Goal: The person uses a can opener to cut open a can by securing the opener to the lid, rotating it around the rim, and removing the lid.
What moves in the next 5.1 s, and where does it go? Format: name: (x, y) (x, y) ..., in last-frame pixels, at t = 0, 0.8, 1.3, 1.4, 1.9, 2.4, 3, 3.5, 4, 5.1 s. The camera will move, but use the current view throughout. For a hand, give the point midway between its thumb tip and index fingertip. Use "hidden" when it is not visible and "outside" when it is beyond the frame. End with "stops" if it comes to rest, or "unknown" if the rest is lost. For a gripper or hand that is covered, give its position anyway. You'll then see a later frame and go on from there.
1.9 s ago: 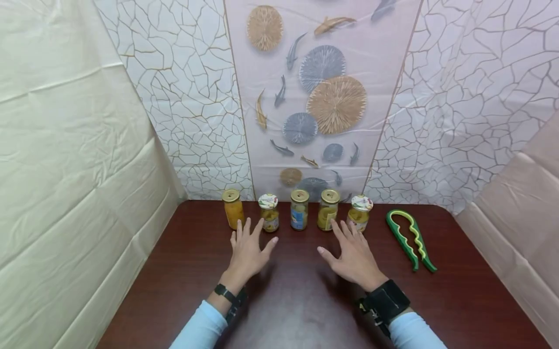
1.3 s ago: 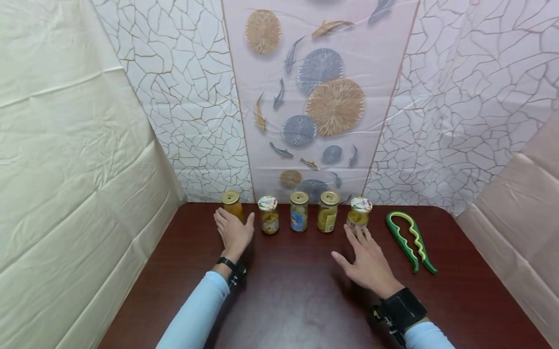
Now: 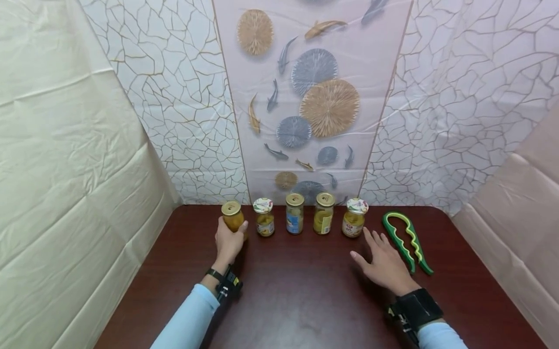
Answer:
tall glass jar of orange fruit: (233, 219) (265, 246) (265, 251) (265, 250) (264, 253) (266, 255) (269, 257) (274, 255) (291, 255) (289, 260)
gold metal lid: (231, 208) (262, 229) (262, 231) (262, 232) (262, 234) (265, 236) (270, 239) (274, 235) (298, 233) (299, 242)
green and yellow jar opener: (405, 240) (405, 240) (405, 240) (404, 237) (401, 235) (405, 232) (382, 215) (346, 216) (298, 235) (298, 244)
left hand: (244, 218) (275, 238) (274, 241) (274, 241) (276, 246) (278, 249) (281, 250) (286, 247) (305, 247) (305, 253)
right hand: (361, 240) (375, 240) (400, 243) (400, 243) (403, 242) (408, 238) (388, 230) (356, 229) (313, 246) (313, 242)

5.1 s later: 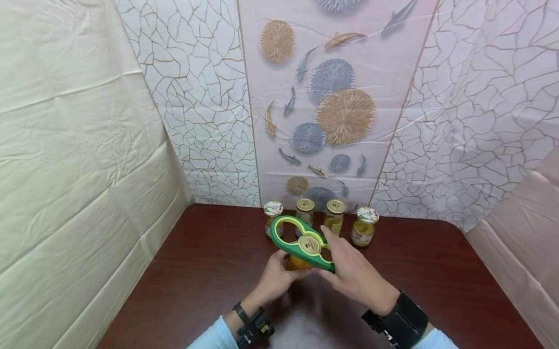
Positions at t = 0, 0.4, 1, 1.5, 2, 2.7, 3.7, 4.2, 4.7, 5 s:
tall glass jar of orange fruit: (299, 263) (300, 270) (300, 280) (292, 270) (283, 267) (252, 246) (245, 220) stops
gold metal lid: (309, 245) (309, 252) (307, 257) (322, 244) (336, 245) (346, 251) (344, 254) stops
green and yellow jar opener: (309, 246) (308, 252) (306, 257) (321, 244) (335, 246) (345, 251) (344, 254) stops
left hand: (314, 257) (314, 262) (314, 269) (304, 264) (295, 262) (263, 242) (255, 217) (254, 217) (250, 230) (258, 245)
right hand: (323, 246) (326, 251) (323, 255) (337, 245) (351, 247) (362, 253) (360, 257) stops

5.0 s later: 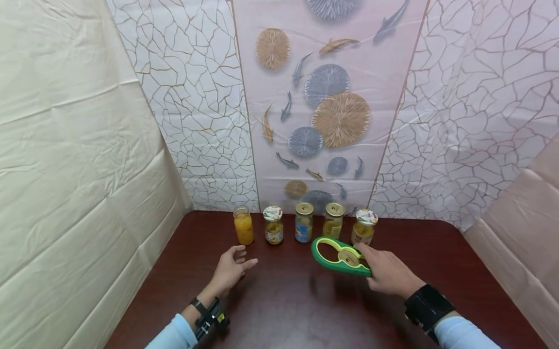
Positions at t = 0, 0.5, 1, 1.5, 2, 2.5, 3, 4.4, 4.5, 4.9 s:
gold metal lid: (348, 258) (334, 263) (312, 277) (315, 275) (299, 261) (259, 266) (247, 275) (244, 267) (245, 265) (245, 256)
green and yellow jar opener: (348, 259) (334, 263) (310, 277) (312, 275) (324, 260) (354, 252) (356, 254) (353, 257) stops
left hand: (257, 250) (289, 264) (316, 270) (322, 268) (307, 260) (269, 262) (264, 276) (258, 267) (258, 264) (257, 256)
right hand: (364, 261) (349, 263) (328, 270) (327, 270) (341, 257) (370, 253) stops

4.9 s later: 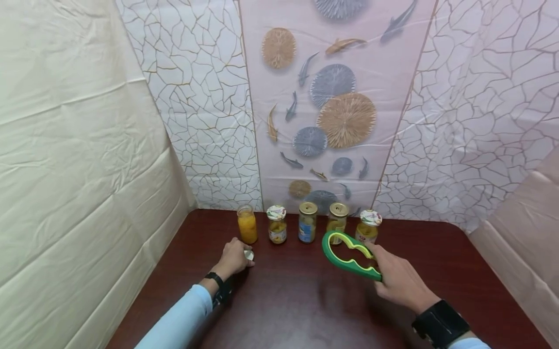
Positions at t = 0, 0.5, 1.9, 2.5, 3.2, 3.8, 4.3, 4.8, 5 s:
green and yellow jar opener: (357, 259) (358, 255) (358, 245) (356, 247) (358, 247) (353, 243) (340, 239) (320, 239) (318, 241)
short glass jar of yellow fruit: (277, 229) (277, 229) (277, 229) (277, 229) (277, 225) (282, 233) (300, 249) (310, 258) (309, 259)
white patterned lid: (276, 212) (276, 212) (276, 212) (276, 212) (277, 213) (282, 220) (304, 236) (320, 239) (319, 240)
left hand: (261, 255) (260, 254) (265, 251) (281, 222) (287, 224) (294, 230) (313, 247) (323, 250) (322, 250)
right hand: (373, 258) (373, 254) (370, 242) (371, 244) (372, 244) (365, 240) (352, 235) (335, 234) (333, 236)

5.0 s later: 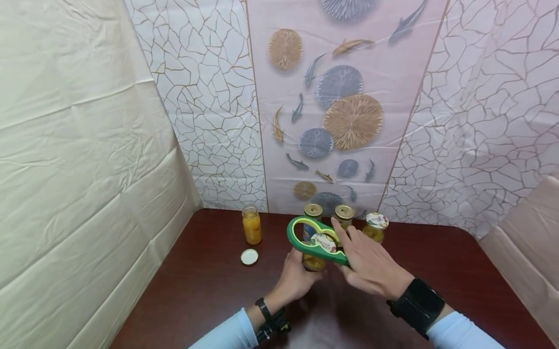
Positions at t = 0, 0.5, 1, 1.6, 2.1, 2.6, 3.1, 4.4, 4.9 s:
green and yellow jar opener: (323, 243) (321, 246) (321, 253) (321, 257) (320, 260) (320, 261) (325, 255) (358, 255) (359, 257)
short glass jar of yellow fruit: (314, 262) (312, 265) (310, 270) (309, 274) (311, 280) (312, 283) (313, 281) (293, 243) (288, 228)
white patterned lid: (324, 242) (324, 246) (324, 252) (323, 257) (321, 259) (322, 260) (325, 256) (358, 255) (359, 257)
left hand: (326, 253) (326, 257) (325, 262) (323, 270) (329, 275) (330, 280) (330, 276) (307, 242) (299, 227)
right hand: (338, 239) (334, 243) (328, 250) (337, 258) (333, 257) (332, 259) (337, 252) (373, 254) (374, 256)

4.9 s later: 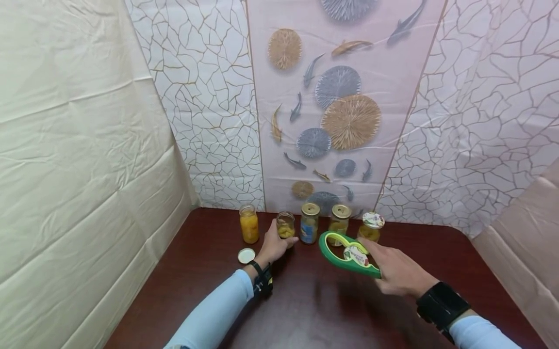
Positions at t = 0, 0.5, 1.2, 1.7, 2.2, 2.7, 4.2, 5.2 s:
green and yellow jar opener: (355, 256) (356, 257) (355, 259) (357, 261) (340, 265) (321, 268) (355, 250) (367, 254)
white patterned lid: (355, 256) (356, 256) (355, 259) (357, 260) (340, 265) (323, 268) (285, 261) (283, 271)
left hand: (296, 227) (293, 223) (287, 233) (284, 251) (305, 256) (327, 257) (296, 257) (294, 274)
right hand: (370, 255) (370, 256) (368, 259) (370, 260) (349, 263) (329, 265) (366, 249) (380, 254)

